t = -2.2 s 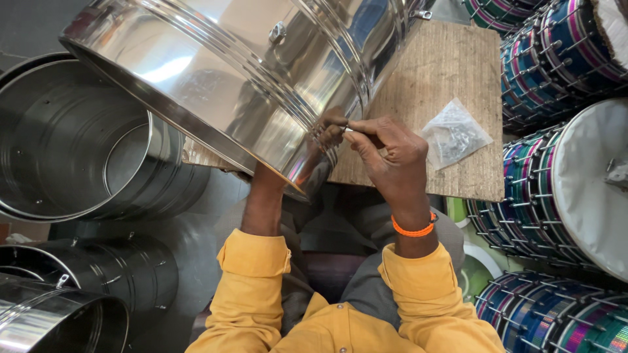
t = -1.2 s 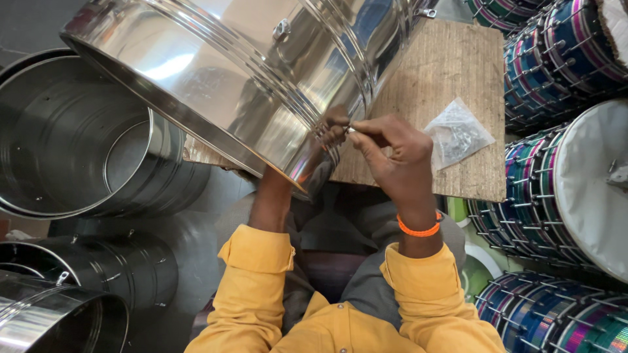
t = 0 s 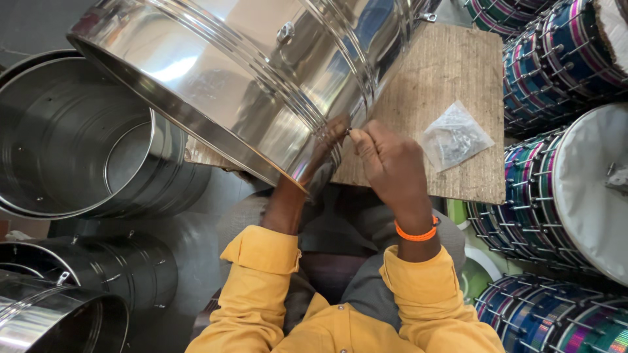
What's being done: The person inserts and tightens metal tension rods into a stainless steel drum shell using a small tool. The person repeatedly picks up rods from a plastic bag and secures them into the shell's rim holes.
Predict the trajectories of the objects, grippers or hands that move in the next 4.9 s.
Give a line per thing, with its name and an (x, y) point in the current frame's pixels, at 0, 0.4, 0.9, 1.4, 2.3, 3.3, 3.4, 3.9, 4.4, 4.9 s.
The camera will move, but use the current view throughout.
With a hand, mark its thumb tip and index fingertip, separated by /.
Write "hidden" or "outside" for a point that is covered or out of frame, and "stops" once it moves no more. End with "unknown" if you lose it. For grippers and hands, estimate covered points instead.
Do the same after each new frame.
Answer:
stainless steel drum shell: (255, 74) (253, 75) (255, 75) (247, 75) (241, 78) (256, 75) (255, 77) (265, 72) (260, 73) (255, 77)
small metal eye bolt: (350, 130) (353, 134) (354, 132) (348, 131) (353, 140) (360, 141) (356, 144) (356, 146) (358, 141) (357, 140)
left hand: (342, 126)/(343, 134) (342, 132)/(348, 126) (344, 130)/(344, 134) (343, 128)/(348, 120) (344, 133)/(350, 114) (342, 125)/(344, 112) (342, 129)/(348, 114) (343, 120)/(343, 105) stops
right hand: (354, 131)/(361, 144) (350, 141)/(364, 138) (355, 134)/(365, 139) (347, 137)/(357, 135) (360, 150)/(360, 139) (366, 146)/(373, 153) (359, 146)/(372, 148) (354, 154)/(368, 144) (362, 149)/(373, 148) (364, 138)/(364, 157)

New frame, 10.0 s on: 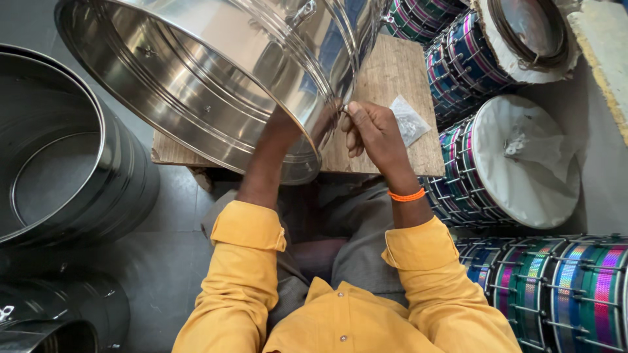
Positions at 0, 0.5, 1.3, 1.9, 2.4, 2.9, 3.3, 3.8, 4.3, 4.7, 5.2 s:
left hand: (321, 103)/(317, 97) (327, 109)/(323, 98) (328, 109)/(328, 103) (314, 105)/(317, 93) (327, 108)/(333, 96) (317, 107)/(316, 93) (319, 105)/(319, 90) (314, 102)/(314, 87) (316, 104)/(315, 94) (321, 110)/(323, 95) (328, 112)/(328, 94)
right hand: (355, 105)/(347, 129) (353, 106)/(348, 125) (348, 112)/(351, 112) (353, 107)/(349, 121) (348, 108)/(351, 102) (355, 105)/(351, 127) (347, 116)/(357, 111) (357, 105)/(346, 122) (355, 104)/(347, 122) (347, 113)/(356, 107) (346, 119)/(358, 106)

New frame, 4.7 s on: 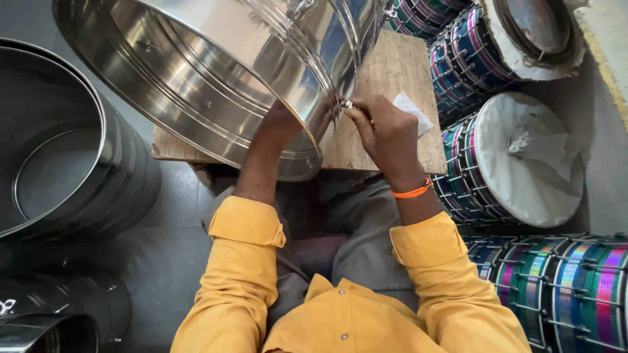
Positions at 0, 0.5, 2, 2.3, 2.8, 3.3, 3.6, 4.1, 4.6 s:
stainless steel drum shell: (226, 61) (225, 59) (225, 62) (224, 62) (217, 58) (220, 60) (217, 56) (249, 64) (246, 84)
small metal eye bolt: (347, 104) (349, 102) (347, 105) (346, 106) (343, 104) (344, 104) (341, 104) (360, 123) (360, 123)
left hand: (322, 107)/(323, 92) (329, 109)/(329, 92) (329, 105)/(331, 92) (338, 109)/(337, 92) (321, 106)/(325, 96) (330, 100)/(329, 87) (318, 101)/(314, 88) (307, 162)/(302, 155) (304, 162)/(286, 149)
right hand: (348, 110)/(357, 103) (348, 116)/(359, 103) (348, 107)/(356, 110) (349, 102)/(354, 117) (347, 104)/(359, 109) (348, 101)/(348, 125) (348, 100)/(338, 121) (358, 156)/(350, 166) (321, 187)/(321, 193)

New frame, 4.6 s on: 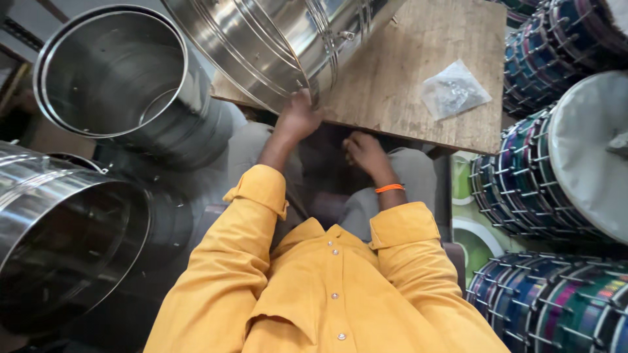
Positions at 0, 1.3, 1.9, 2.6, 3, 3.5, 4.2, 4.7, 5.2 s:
stainless steel drum shell: (280, 29) outside (281, 5) (258, 13) (255, 15) (265, 7) stops
small metal eye bolt: (345, 36) (345, 36) (345, 36) (343, 71) (341, 72) (340, 85) stops
left hand: (325, 108)/(313, 95) (320, 74)/(313, 59) (305, 91)/(305, 84) (336, 77)/(331, 74) (330, 81)/(327, 75) (323, 84)/(323, 72) (281, 91)/(287, 92) (280, 95)/(283, 102) (284, 92)/(290, 93)
right hand: (346, 141)/(347, 148) (341, 154)/(345, 154) (346, 126)/(347, 123) (340, 91)/(343, 84) (340, 84)/(340, 83) (359, 90)/(361, 86) (453, 109)/(454, 96) (446, 106)/(450, 94) (457, 108)/(469, 93)

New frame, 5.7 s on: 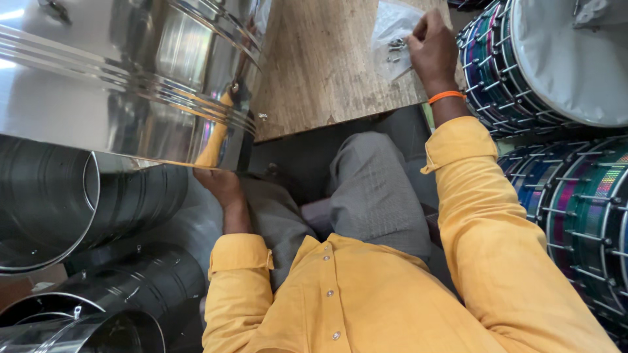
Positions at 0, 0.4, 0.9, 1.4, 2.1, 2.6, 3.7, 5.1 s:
stainless steel drum shell: (128, 76) (130, 77) (133, 75) (132, 77) (134, 76) (134, 74) (119, 87) (117, 86)
small metal eye bolt: hidden hidden hidden hidden (412, 46) (419, 52) hidden (227, 92)
left hand: (214, 152)/(216, 141) (220, 150)/(220, 139) (222, 146)/(217, 139) (221, 145)/(214, 138) (220, 148)/(217, 140) (218, 145)/(212, 138) (255, 177)/(260, 174) (177, 112)/(181, 102)
right hand: (407, 35)/(421, 30) (403, 46)/(396, 39) (402, 46)/(405, 38) (401, 67)/(401, 61) (420, 44)/(418, 40) (423, 41)/(416, 42) (339, 118)/(334, 109) (240, 96)/(231, 84)

